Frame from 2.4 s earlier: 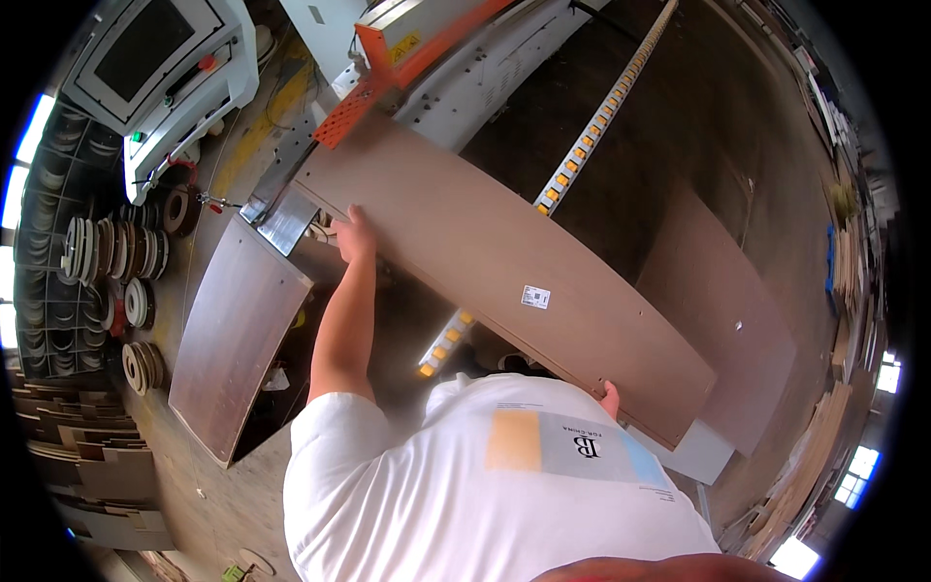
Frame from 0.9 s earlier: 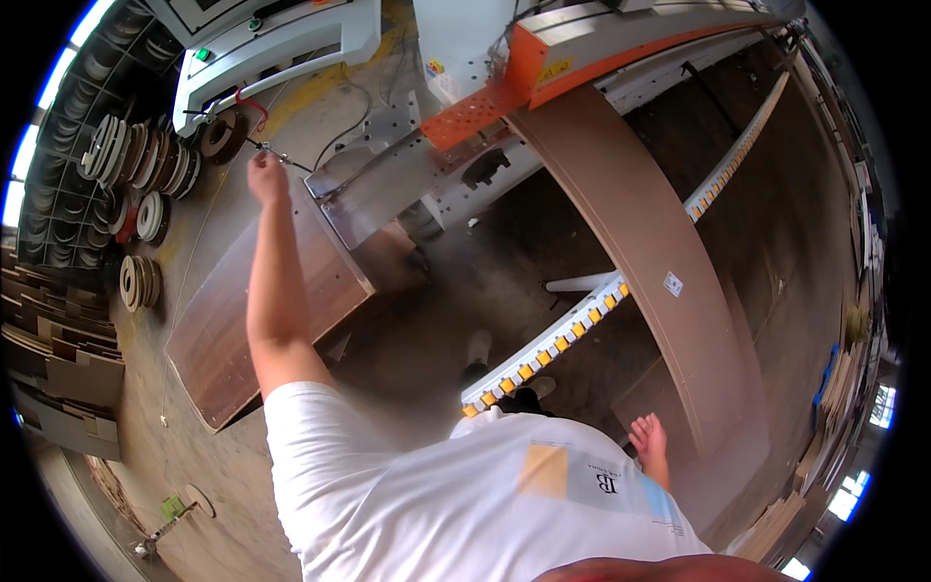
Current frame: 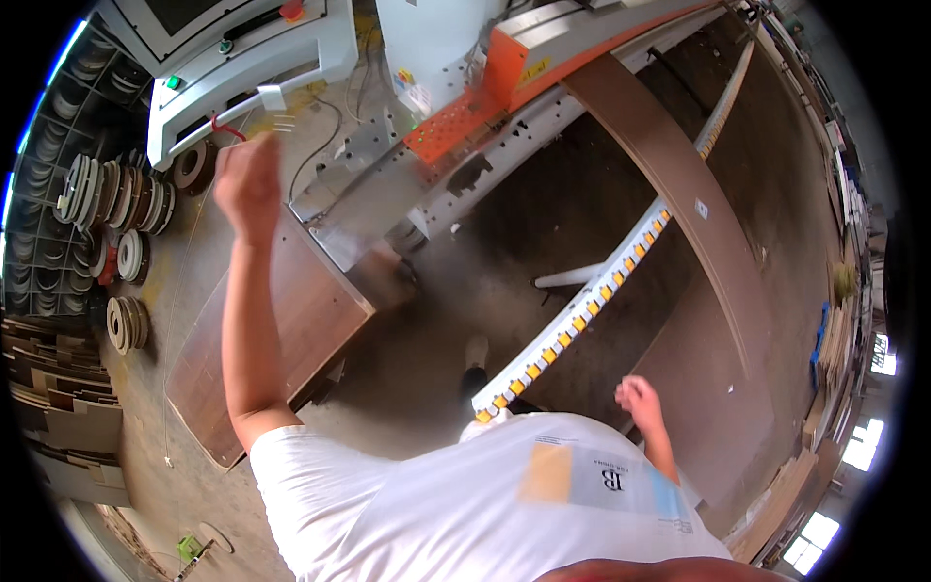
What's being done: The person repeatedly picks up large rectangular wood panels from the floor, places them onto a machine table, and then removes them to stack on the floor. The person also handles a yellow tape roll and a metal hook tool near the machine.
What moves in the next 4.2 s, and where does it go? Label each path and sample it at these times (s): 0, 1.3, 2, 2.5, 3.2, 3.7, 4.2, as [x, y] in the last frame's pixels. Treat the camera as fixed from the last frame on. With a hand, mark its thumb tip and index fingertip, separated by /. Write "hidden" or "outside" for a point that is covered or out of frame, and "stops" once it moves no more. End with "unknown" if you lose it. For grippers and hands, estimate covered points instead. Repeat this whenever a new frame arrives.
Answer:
metal air blow gun with hook: [265, 131] [679, 512] [631, 413] [677, 384] [721, 408] [707, 413] [655, 387]
left hand: [279, 151]/[282, 140] [630, 480]/[629, 475] [590, 401]/[596, 394] [653, 374]/[642, 371] [702, 402]/[693, 396] [688, 410]/[679, 402] [638, 379]/[628, 366]
right hand: [627, 386]/[624, 383] [690, 519]/[685, 512] [628, 492]/[616, 483] [570, 495]/[562, 489] [543, 488]/[536, 487] [554, 487]/[548, 486] [557, 487]/[551, 483]

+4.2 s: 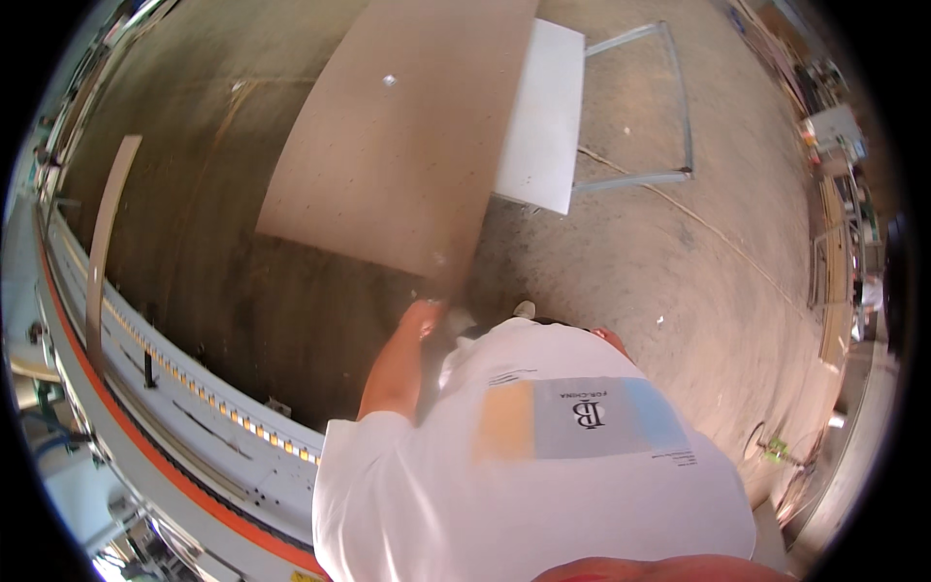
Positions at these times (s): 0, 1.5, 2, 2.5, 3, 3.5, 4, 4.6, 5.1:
metal air blow gun with hook: [436, 295] [533, 414] [582, 487] [612, 581] outside outside outside outside outside
left hand: [437, 300]/[430, 315] [534, 445]/[533, 444] [595, 494]/[583, 491] [617, 567]/[603, 556] outside/[595, 572] outside unknown
right hand: [592, 332]/[589, 331] [519, 339]/[517, 341] [582, 402]/[552, 431] outside outside outside [533, 426]/[532, 416] [544, 407]/[545, 400] [584, 384]/[585, 380]

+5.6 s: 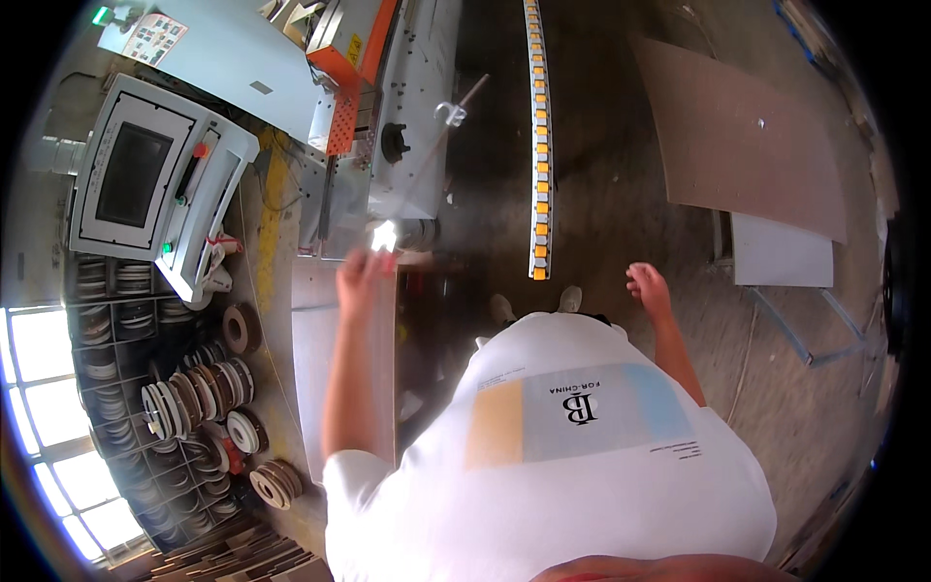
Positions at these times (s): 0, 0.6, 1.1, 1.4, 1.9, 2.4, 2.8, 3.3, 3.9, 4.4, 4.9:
metal air blow gun with hook: [393, 218] [507, 273] [514, 289] [529, 300] [526, 252] [516, 251] [512, 247] [511, 243] [497, 248] [492, 260] [464, 265]
left hand: [378, 254]/[382, 254] [488, 309]/[493, 303] [507, 305]/[514, 307] [526, 310]/[530, 316] [527, 293]/[530, 278] [519, 296]/[518, 282] [515, 291]/[517, 276] [514, 287]/[517, 270] [501, 289]/[503, 274] [493, 301]/[496, 277] [466, 297]/[472, 288]
right hand: [635, 267]/[630, 268] [551, 161]/[526, 156] [593, 171]/[548, 168] [627, 176]/[587, 178] [502, 254]/[478, 252] [521, 248]/[512, 231] [530, 236]/[517, 233] [512, 248]/[510, 242] [491, 267]/[491, 254] [492, 260]/[482, 252] [467, 280]/[460, 266]

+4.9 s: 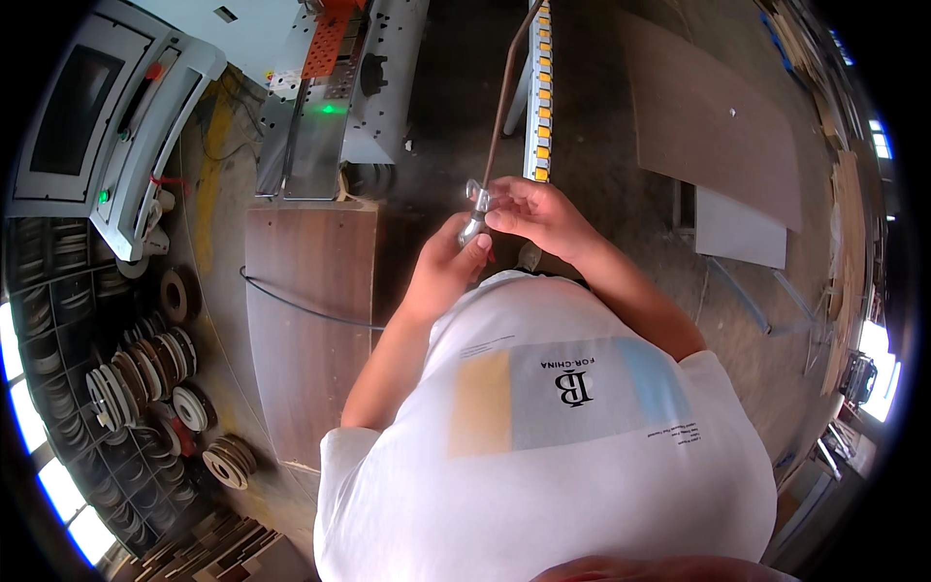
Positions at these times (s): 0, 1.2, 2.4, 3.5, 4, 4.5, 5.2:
metal air blow gun with hook: [482, 201] [366, 241] stops
left hand: [487, 236]/[489, 228] [390, 285]/[378, 267] [421, 298]/[416, 297] [559, 376]/[562, 359] [550, 372]/[559, 364] [549, 374]/[556, 362] [554, 384]/[556, 370]
right hand: [494, 216]/[481, 201] [539, 291]/[535, 284] [558, 362]/[560, 354] [587, 375]/[586, 360] [587, 371]/[578, 362] [584, 367]/[575, 357] [575, 371]/[569, 361]

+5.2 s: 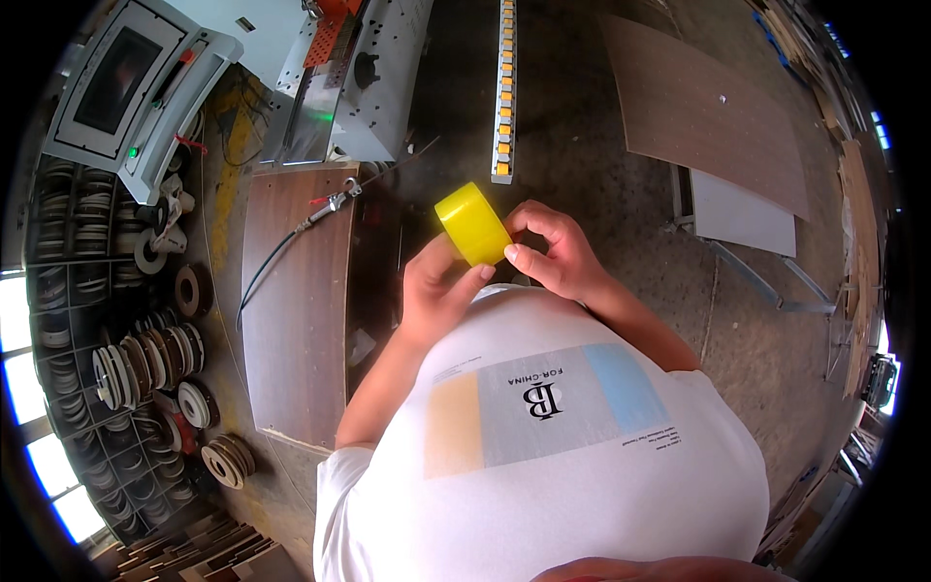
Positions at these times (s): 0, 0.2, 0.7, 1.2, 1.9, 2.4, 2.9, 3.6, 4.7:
left hand: [495, 273]/[491, 250] [495, 273]/[494, 253] [484, 265]/[484, 249] [490, 278]/[490, 259] [491, 282]/[494, 264] [488, 275]/[485, 262] [497, 284]/[496, 268] [477, 272]/[477, 260] [481, 273]/[485, 256]

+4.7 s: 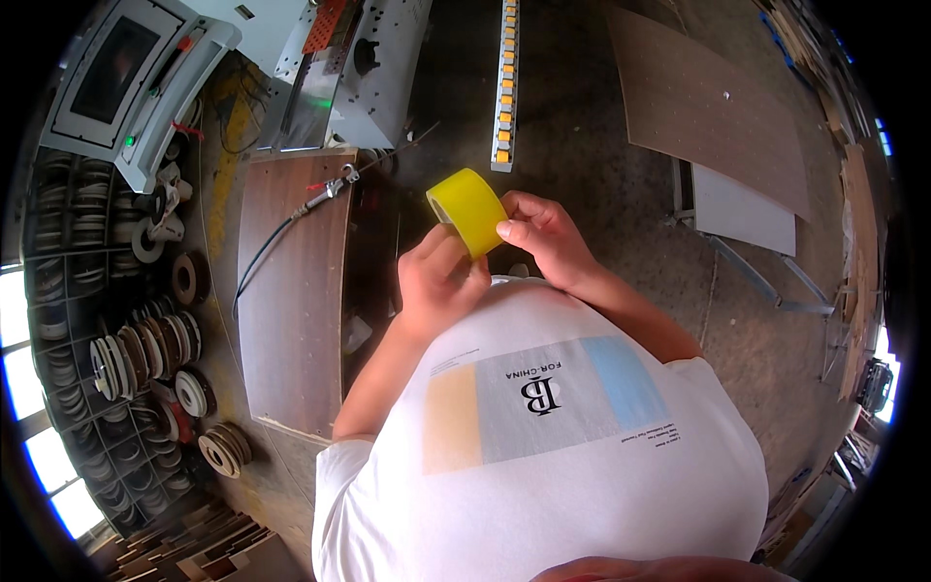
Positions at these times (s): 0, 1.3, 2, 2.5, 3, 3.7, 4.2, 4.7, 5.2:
yellow tape roll: [468, 212] [463, 218] [468, 222] [470, 227] [465, 229] [469, 250] [467, 255] [470, 252] [477, 256]
left hand: [479, 261]/[483, 244] [474, 257]/[480, 235] [477, 264]/[484, 241] [474, 255]/[479, 235] [482, 268]/[467, 259] [486, 275]/[472, 268] [485, 276]/[471, 271] [488, 273]/[473, 269] [465, 267]/[467, 263]
right hand: [500, 231]/[491, 228] [495, 246]/[493, 241] [497, 235]/[480, 234] [494, 235]/[482, 236] [488, 233]/[489, 223] [495, 244]/[495, 238] [496, 248]/[497, 244] [501, 248]/[502, 245] [526, 220]/[529, 221]

